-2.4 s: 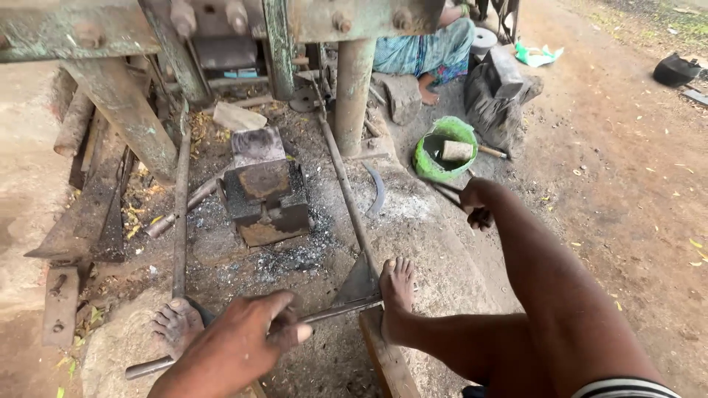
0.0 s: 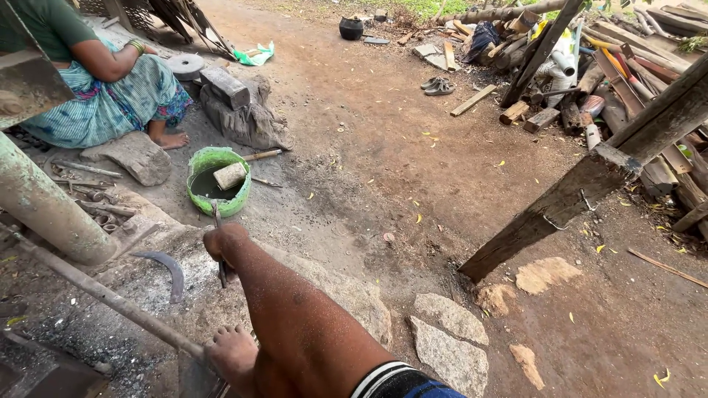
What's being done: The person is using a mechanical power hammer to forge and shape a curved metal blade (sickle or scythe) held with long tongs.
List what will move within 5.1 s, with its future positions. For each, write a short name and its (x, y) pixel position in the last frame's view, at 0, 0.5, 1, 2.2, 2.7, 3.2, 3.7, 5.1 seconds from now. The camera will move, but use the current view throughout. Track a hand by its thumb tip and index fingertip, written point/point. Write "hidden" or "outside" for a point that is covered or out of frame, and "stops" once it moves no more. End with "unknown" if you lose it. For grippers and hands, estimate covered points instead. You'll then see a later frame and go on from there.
long metal tongs: (219, 234) (216, 229) (243, 216) (234, 221) (224, 229) (224, 215) (199, 216) (220, 244)
curved sickle blade: hidden hidden hidden hidden hidden hidden (201, 227) (191, 239)
right hand: (246, 270)/(256, 268) (225, 237)/(234, 241) (243, 231)/(245, 237) (243, 237)/(243, 241) (233, 238)/(234, 239) (238, 229)/(237, 229) (227, 239)/(219, 237) (227, 249)/(217, 258)

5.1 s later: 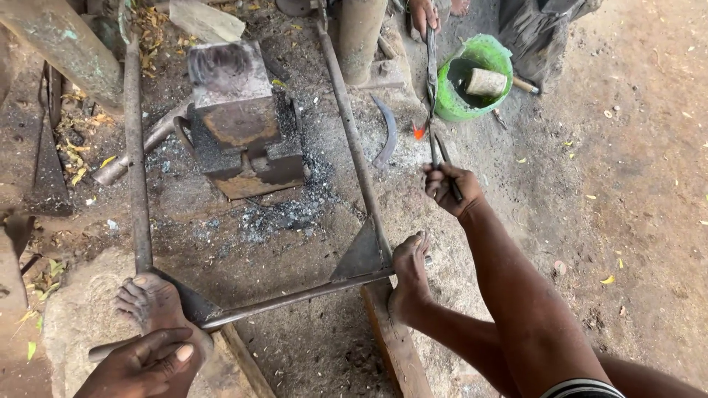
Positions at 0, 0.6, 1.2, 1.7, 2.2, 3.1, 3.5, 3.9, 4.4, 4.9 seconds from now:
long metal tongs: (437, 155) (376, 166) (293, 149) (323, 156) (319, 153) (298, 150) (297, 156) (296, 157) stops
curved sickle blade: (420, 129) (355, 90) (228, 76) (246, 77) (247, 66) (233, 66) (227, 81) (220, 85) (251, 90) (237, 81)
left hand: (180, 346)/(181, 339) (231, 323)/(223, 316) (239, 324)/(227, 305) (239, 312)/(231, 299) (230, 307)/(226, 289) (250, 266)/(242, 263) (324, 191)/(310, 198) (323, 190)/(325, 201) (312, 193)/(315, 203) (315, 193)/(317, 202)
right hand: (439, 165)/(423, 165) (381, 200)/(373, 194) (332, 188)/(331, 184) (356, 196)/(356, 200) (352, 194)/(358, 188) (296, 205)/(298, 218) (307, 205)/(304, 204) (313, 210)/(305, 215) (298, 206)/(295, 216) (297, 209)/(295, 215)

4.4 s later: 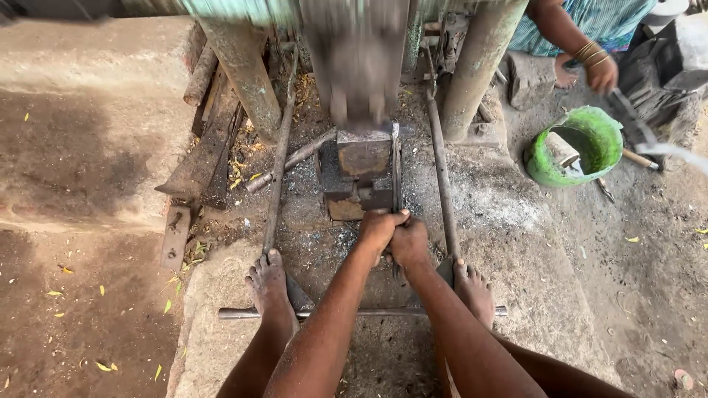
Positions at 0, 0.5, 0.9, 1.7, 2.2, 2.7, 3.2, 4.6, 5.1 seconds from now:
long metal tongs: (396, 186) (395, 187) (407, 191) (438, 206) (427, 205) (410, 198) (401, 198) (402, 201) (410, 203)
curved sickle blade: (374, 129) (366, 122) (371, 130) (381, 145) (374, 147) (359, 137) (359, 136) (357, 141) (359, 142)
left hand: (406, 214)/(406, 223) (408, 214)/(408, 223) (422, 222)/(420, 235) (465, 230)/(464, 241) (454, 233)/(456, 245) (431, 227)/(431, 241) (420, 229)/(418, 243) (419, 228)/(419, 240) (429, 229)/(429, 242)
right hand: (392, 223)/(388, 232) (391, 225)/(388, 230) (406, 232)/(404, 240) (447, 246)/(448, 255) (439, 250)/(440, 259) (416, 241)/(415, 254) (400, 240)/(400, 249) (405, 244)/(404, 252) (414, 244)/(415, 257)

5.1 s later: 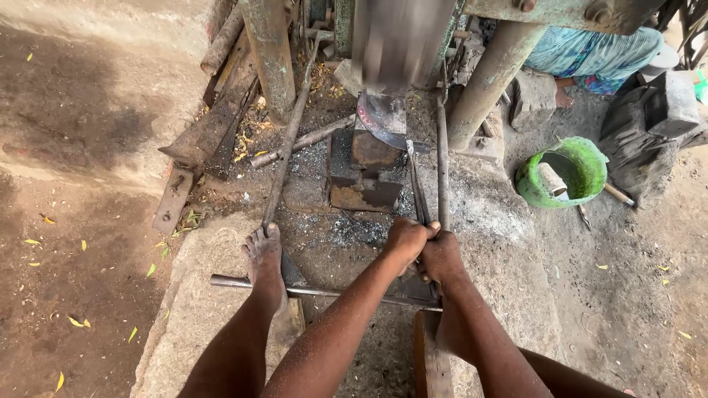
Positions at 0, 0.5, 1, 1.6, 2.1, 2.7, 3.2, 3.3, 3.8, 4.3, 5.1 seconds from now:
long metal tongs: (420, 199) (431, 204) (441, 214) (418, 188) (407, 177) (408, 177) (427, 189) (433, 192) (462, 206) (476, 223) (437, 196)
curved sickle blade: (379, 133) (385, 139) (403, 148) (393, 120) (387, 110) (393, 119) (402, 124) (404, 126) (423, 140) (418, 154) (390, 127)
left hand: (436, 226)/(434, 239) (453, 233)/(449, 250) (456, 243)/(450, 256) (421, 219)/(417, 227) (411, 201)/(407, 209) (411, 203)/(403, 214) (437, 214)/(428, 226) (444, 217)/(436, 229) (480, 230)/(472, 243) (500, 244)/(495, 255) (460, 220)/(454, 226)
right hand: (419, 239)/(418, 252) (434, 251)/(434, 262) (434, 257)/(431, 268) (405, 226)/(402, 239) (394, 210)/(392, 217) (391, 206)/(389, 218) (412, 225)/(415, 235) (420, 228)/(422, 237) (455, 244)/(459, 257) (477, 260)/(483, 274) (438, 241)/(440, 251)

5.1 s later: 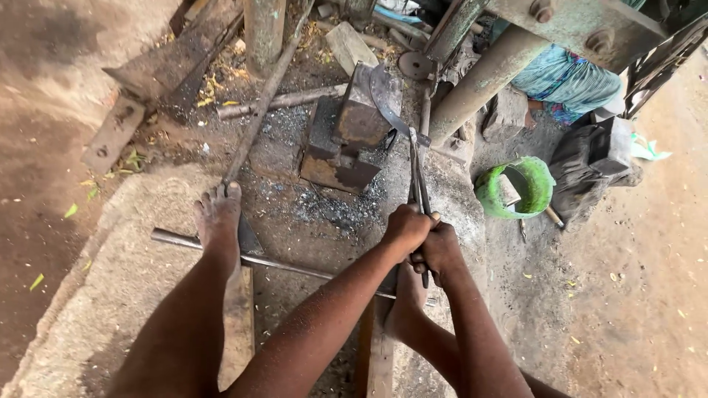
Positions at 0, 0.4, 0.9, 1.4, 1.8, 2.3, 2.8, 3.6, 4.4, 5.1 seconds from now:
long metal tongs: (420, 190) (416, 184) (409, 180) (414, 186) (419, 191) (421, 198) (418, 197) (404, 181) (400, 180) (410, 170)
curved sickle blade: (387, 111) (383, 107) (383, 113) (375, 110) (373, 116) (371, 123) (376, 123) (369, 107) (385, 107) (406, 98)
left hand: (437, 217)/(430, 223) (432, 210)/(425, 214) (428, 207)/(422, 212) (435, 210)/(427, 215) (443, 215)/(429, 218) (448, 221)/(432, 223) (440, 221)/(429, 225) (422, 208)/(416, 212) (408, 206)/(400, 203) (412, 197)/(402, 195)
right hand: (413, 234)/(414, 244) (406, 228)/(407, 237) (404, 224)/(404, 232) (409, 230)/(412, 239) (419, 232)/(422, 244) (428, 243)/(431, 253) (417, 241)/(418, 248) (397, 226)/(400, 236) (385, 212)/(382, 225) (392, 203)/(390, 214)

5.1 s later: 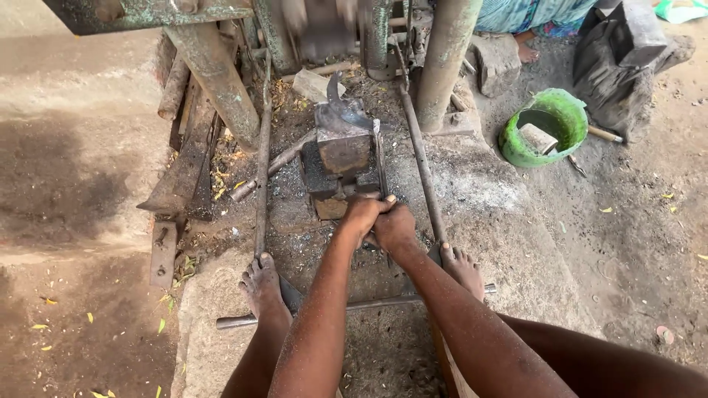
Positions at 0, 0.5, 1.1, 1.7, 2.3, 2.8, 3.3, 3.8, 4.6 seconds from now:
long metal tongs: (382, 175) (413, 190) (451, 204) (416, 185) (401, 181) (407, 194) (406, 194) (372, 237) (367, 207)
curved sickle blade: (346, 113) (367, 129) (385, 146) (377, 133) (354, 126) (359, 139) (350, 141) (312, 187) (357, 138)
left hand: (392, 200)/(386, 200) (430, 214)/(422, 212) (473, 222)/(474, 229) (431, 212)/(427, 213) (417, 205)/(415, 205) (421, 213)/(417, 218) (426, 217)/(422, 223) (383, 213)/(396, 222) (384, 203)/(385, 214)
right hand: (377, 212)/(382, 222) (412, 228)/(418, 235) (454, 246)/(463, 256) (412, 237)/(422, 240) (400, 227)/(410, 231) (408, 246)/(415, 244) (413, 251)/(419, 251) (391, 259)/(387, 269) (387, 249)/(389, 255)

